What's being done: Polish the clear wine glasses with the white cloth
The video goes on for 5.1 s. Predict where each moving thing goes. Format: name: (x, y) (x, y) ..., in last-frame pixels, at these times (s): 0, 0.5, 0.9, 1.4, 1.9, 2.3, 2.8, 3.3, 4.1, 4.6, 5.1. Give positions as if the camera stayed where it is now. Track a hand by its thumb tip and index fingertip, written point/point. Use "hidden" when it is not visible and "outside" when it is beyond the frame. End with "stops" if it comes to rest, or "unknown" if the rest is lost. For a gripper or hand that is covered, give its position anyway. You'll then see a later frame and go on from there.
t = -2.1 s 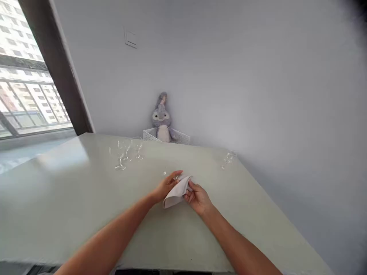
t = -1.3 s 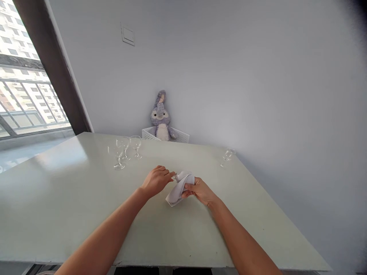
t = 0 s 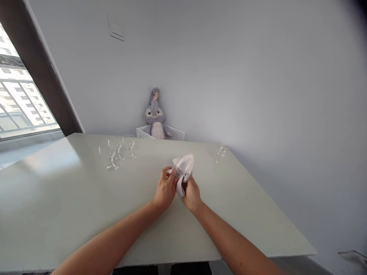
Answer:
white cloth: (183, 171) (180, 177) (177, 176) (179, 186) (177, 173) (172, 192) (169, 200) (169, 200) (169, 200) (168, 200) (192, 181)
clear wine glass: (179, 170) (179, 168) (171, 174) (168, 173) (160, 170) (149, 163) (175, 166) (208, 152) stops
clear wine glass: (108, 157) (108, 157) (108, 157) (108, 157) (108, 157) (108, 157) (108, 157) (108, 157) (108, 157) (110, 155) (155, 162)
left hand: (175, 178)/(178, 169) (173, 173)/(175, 170) (172, 171)/(172, 171) (169, 170)/(171, 166) (160, 165)/(157, 165) (156, 164)/(145, 157) (174, 179)/(163, 160) (165, 168)/(159, 159) (107, 160)/(112, 158) (100, 157)/(110, 155) (148, 158)/(153, 158)
right hand: (189, 171)/(180, 169) (183, 174)/(177, 176) (179, 183)/(177, 170) (179, 186)/(174, 181) (183, 179)/(180, 167) (174, 185)/(172, 186) (180, 168)/(181, 169) (206, 156)/(205, 161) (197, 165)/(196, 166) (171, 191)/(169, 181) (198, 165)/(199, 172)

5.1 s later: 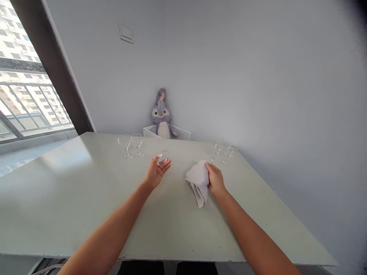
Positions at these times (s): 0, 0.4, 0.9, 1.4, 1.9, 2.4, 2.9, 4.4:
white cloth: (198, 180) (192, 181) (184, 194) (180, 191) (179, 200) (178, 201) (191, 193) hidden
clear wine glass: (162, 160) (173, 166) (179, 171) (179, 173) (179, 174) (178, 176) (185, 174) (192, 165)
left hand: (155, 156)/(160, 157) (175, 166)/(173, 160) (185, 177)/(183, 165) (180, 171)/(182, 167) (179, 170)/(183, 167) (178, 169)/(183, 167) (175, 176)/(176, 175) (186, 180)/(188, 169)
right hand: (205, 165)/(206, 171) (194, 173)/(195, 167) (184, 183)/(181, 171) (181, 187)/(180, 173) (179, 189)/(179, 174) (180, 190)/(176, 178) (192, 179)/(190, 176) unknown

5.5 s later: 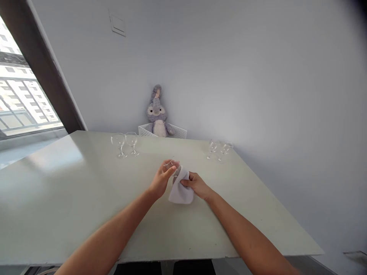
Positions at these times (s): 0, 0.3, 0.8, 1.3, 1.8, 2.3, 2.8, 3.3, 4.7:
white cloth: (181, 188) (188, 173) (169, 198) (176, 208) (184, 205) (183, 201) (179, 190) (176, 192) (181, 195)
clear wine glass: (172, 168) (172, 165) (157, 162) (182, 178) (202, 154) (203, 150) stops
clear wine glass: (132, 144) (132, 144) (132, 144) (132, 144) (132, 144) (132, 144) (132, 144) (132, 142) (176, 171)
left hand: (175, 166)/(175, 162) (177, 170)/(173, 162) (167, 166)/(155, 155) (190, 188)/(181, 166) (187, 191)/(193, 184) (184, 187)/(187, 175) (176, 171)/(177, 164) (134, 144)/(131, 143) (184, 180)/(180, 166)
right hand: (182, 181)/(180, 180) (190, 169)/(187, 171) (177, 195)/(174, 189) (179, 179)/(179, 180) (196, 158)/(199, 164) (201, 155)/(203, 156) (188, 169)/(186, 173) (188, 172)/(191, 176) (181, 186)/(179, 180)

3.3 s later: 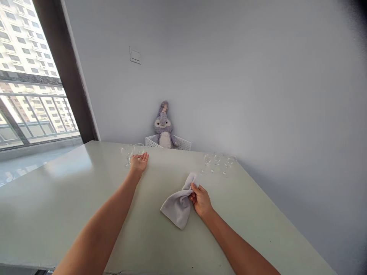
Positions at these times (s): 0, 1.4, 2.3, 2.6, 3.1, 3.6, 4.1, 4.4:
clear wine glass: (140, 152) (180, 182) stops
left hand: (142, 155)/(139, 153) (187, 191)/(184, 177) (185, 189)/(186, 176) (183, 189)/(184, 180) (182, 191)/(184, 178) (184, 194)/(184, 177) (182, 192)/(184, 180) (183, 190)/(183, 179)
right hand: (191, 183)/(194, 188) (184, 197)/(183, 192) (190, 190)/(184, 190) (188, 189)/(183, 190) (189, 187)/(185, 190) (188, 189)/(185, 190) (188, 189)/(186, 189) (187, 192)/(184, 189)

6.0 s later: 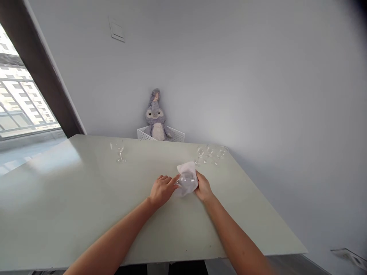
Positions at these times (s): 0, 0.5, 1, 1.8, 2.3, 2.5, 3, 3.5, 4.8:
white cloth: (187, 178) (182, 185) (183, 180) (182, 182) (182, 202) stops
clear wine glass: (185, 181) (184, 172) (172, 178) (173, 181) (171, 180) (178, 188) (211, 166) (222, 160) (221, 160)
left hand: (177, 185)/(179, 176) (177, 182)/(179, 172) (173, 176)/(170, 171) (180, 186)/(169, 173) (177, 185)/(165, 171) (184, 193)/(175, 177) (183, 191)/(181, 178) (181, 188)/(182, 183) (180, 186)/(183, 186)
right hand: (193, 170)/(186, 173) (181, 179)/(177, 178) (179, 186)/(178, 184) (183, 180)/(182, 174) (182, 182)/(181, 183) (181, 185)/(181, 179) (204, 172)/(204, 174) (217, 168)/(216, 169) (191, 161)/(192, 157)

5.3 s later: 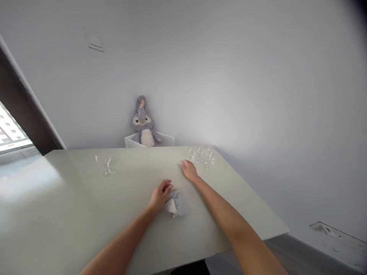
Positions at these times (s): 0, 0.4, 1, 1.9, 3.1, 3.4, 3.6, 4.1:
white cloth: (176, 204) (168, 206) (166, 207) (172, 197) (175, 206) (167, 208) (173, 207) (171, 207)
clear wine glass: (104, 163) (104, 163) (105, 164) (158, 182) (168, 184) stops
left hand: (170, 185)/(171, 182) (141, 176)/(137, 174) (93, 166)/(103, 164) (166, 182)/(161, 174) (171, 190)/(172, 177) (168, 186)/(171, 180) (170, 190)/(172, 178) (170, 189)/(171, 179)
right hand: (182, 164)/(182, 162) (171, 213)/(174, 205) (177, 232)/(167, 208) (179, 184)/(175, 179) (177, 187)/(172, 185) (172, 195)/(169, 189) (177, 189)/(172, 186) (174, 191)/(171, 187)

